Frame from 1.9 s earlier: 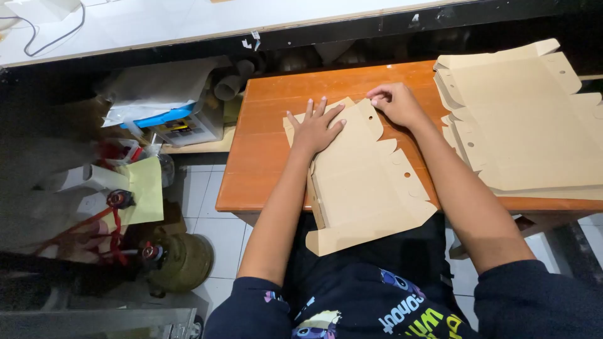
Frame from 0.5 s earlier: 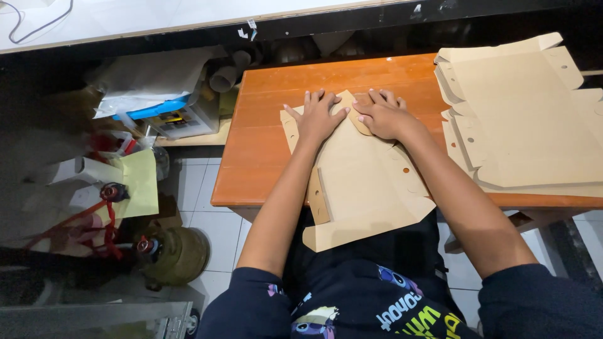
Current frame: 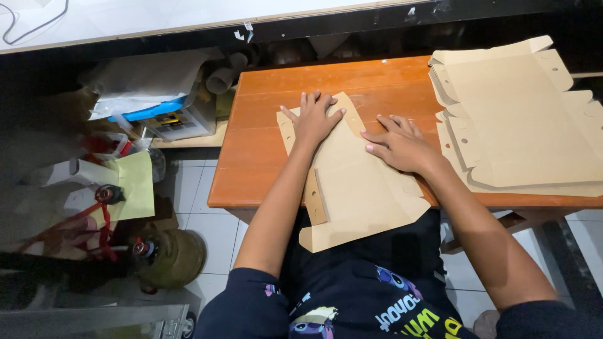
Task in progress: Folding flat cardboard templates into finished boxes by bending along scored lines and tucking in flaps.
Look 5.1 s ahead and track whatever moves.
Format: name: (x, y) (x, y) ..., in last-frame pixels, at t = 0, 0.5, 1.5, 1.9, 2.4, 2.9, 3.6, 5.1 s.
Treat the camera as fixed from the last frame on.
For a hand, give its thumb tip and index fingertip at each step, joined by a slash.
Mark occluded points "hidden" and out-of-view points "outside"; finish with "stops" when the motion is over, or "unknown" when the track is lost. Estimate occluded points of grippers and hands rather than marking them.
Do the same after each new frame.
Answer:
left hand: (342, 111)/(336, 103) (343, 111)/(337, 105) (342, 112)/(336, 105) (338, 111)/(332, 104) (336, 116)/(351, 110) (349, 122)/(354, 114) (359, 140)/(358, 117) (358, 141)/(355, 110)
right hand: (368, 148)/(364, 137) (349, 108)/(348, 104) (356, 132)/(355, 100) (361, 117)/(357, 101) (381, 128)/(373, 128) (362, 144)/(365, 133) (363, 143)/(375, 131) (361, 135)/(375, 130)

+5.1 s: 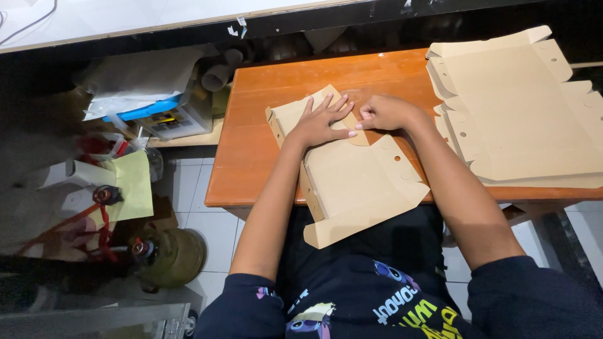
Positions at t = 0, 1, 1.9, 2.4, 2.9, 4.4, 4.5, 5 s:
brown cardboard box template: (344, 162) (344, 162) (344, 160) (331, 148) (314, 161) (312, 153) stops
left hand: (358, 137)/(355, 104) (358, 136)/(349, 101) (358, 134)/(350, 101) (336, 105)/(336, 93) (298, 193)/(290, 163) (345, 181)/(339, 164) stops
right hand: (361, 130)/(375, 125) (358, 122)/(374, 121) (371, 129)/(384, 126) (375, 113)/(374, 116) (364, 150)/(355, 138) (367, 179)/(380, 181) (367, 178)/(380, 180) (367, 168)/(382, 168)

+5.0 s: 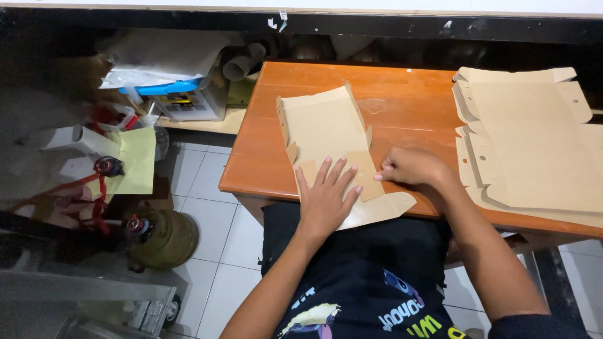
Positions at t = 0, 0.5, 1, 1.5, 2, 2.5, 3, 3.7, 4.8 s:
brown cardboard box template: (331, 155) (330, 156) (331, 155) (330, 156) (326, 142) stops
left hand: (360, 186)/(356, 169) (360, 187)/(356, 170) (361, 187)/(356, 170) (360, 187)/(356, 170) (360, 171)/(351, 154) (368, 176)/(364, 154) (375, 179)/(368, 160) stops
right hand: (381, 178)/(395, 180) (366, 154)/(377, 164) (375, 170)/(392, 178) (382, 185)/(397, 195) (396, 185)/(399, 165) (399, 197)/(397, 172) (390, 194)/(381, 191) (392, 184)/(406, 180) (382, 176)/(399, 173)

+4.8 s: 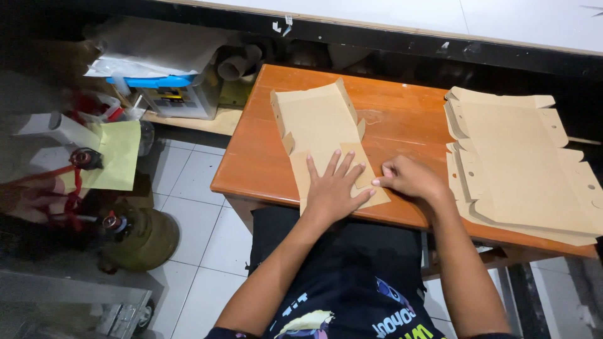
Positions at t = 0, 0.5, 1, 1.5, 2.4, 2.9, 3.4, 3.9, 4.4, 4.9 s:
brown cardboard box template: (326, 147) (330, 151) (328, 148) (328, 144) (330, 135) stops
left hand: (372, 190)/(364, 167) (353, 175)/(354, 144) (318, 202)/(322, 179) (296, 184)/(300, 180) (307, 185)/(304, 166) (309, 186)/(305, 167) (315, 184)/(305, 169) stops
right hand: (376, 185)/(392, 183) (396, 216)/(414, 215) (315, 242)/(306, 217) (305, 212)/(308, 205) (323, 198)/(319, 166) (323, 194)/(321, 172) (322, 195)/(320, 174) (322, 196)/(318, 176) stops

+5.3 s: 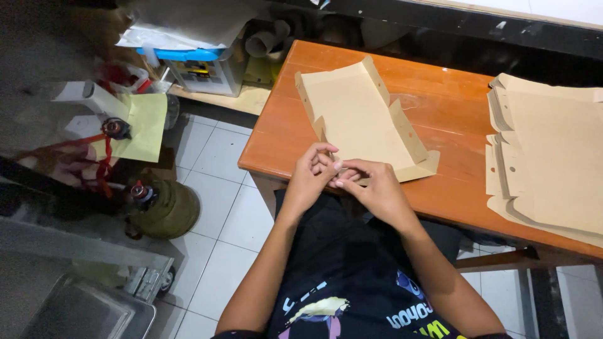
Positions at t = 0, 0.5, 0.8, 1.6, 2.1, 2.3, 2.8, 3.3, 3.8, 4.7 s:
left hand: (341, 163)/(337, 152) (339, 168)/(333, 154) (319, 164)/(326, 162) (376, 192)/(383, 185) (375, 182)/(375, 176) (378, 178)/(387, 168) (371, 193)/(383, 173) (369, 189)/(384, 172) (369, 191)/(379, 173) (378, 194)/(392, 177)
right hand: (336, 187)/(334, 166) (417, 150)/(418, 135) (416, 170)/(415, 159) (387, 177)/(382, 178) (384, 185)/(384, 176) (383, 186)/(381, 177) (383, 196)/(378, 187) (379, 195)/(378, 192) (383, 189)/(384, 192) (388, 188)/(385, 187)

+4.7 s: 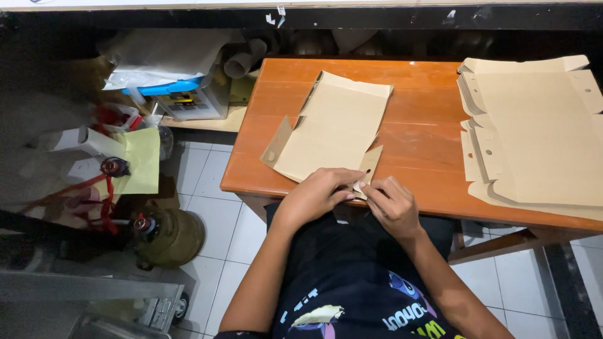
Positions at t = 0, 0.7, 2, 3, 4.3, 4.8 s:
brown cardboard box template: (331, 133) (329, 134) (338, 138) (356, 131) (353, 110) (374, 88)
left hand: (355, 197)/(367, 178) (353, 198)/(366, 172) (369, 206)/(387, 186) (332, 139)/(321, 117) (323, 112)/(306, 87) (340, 102)/(334, 81)
right hand: (366, 190)/(363, 189) (367, 191)/(362, 189) (379, 197)/(382, 192) (390, 145)/(393, 122) (382, 100)/(382, 95) (406, 80)/(410, 73)

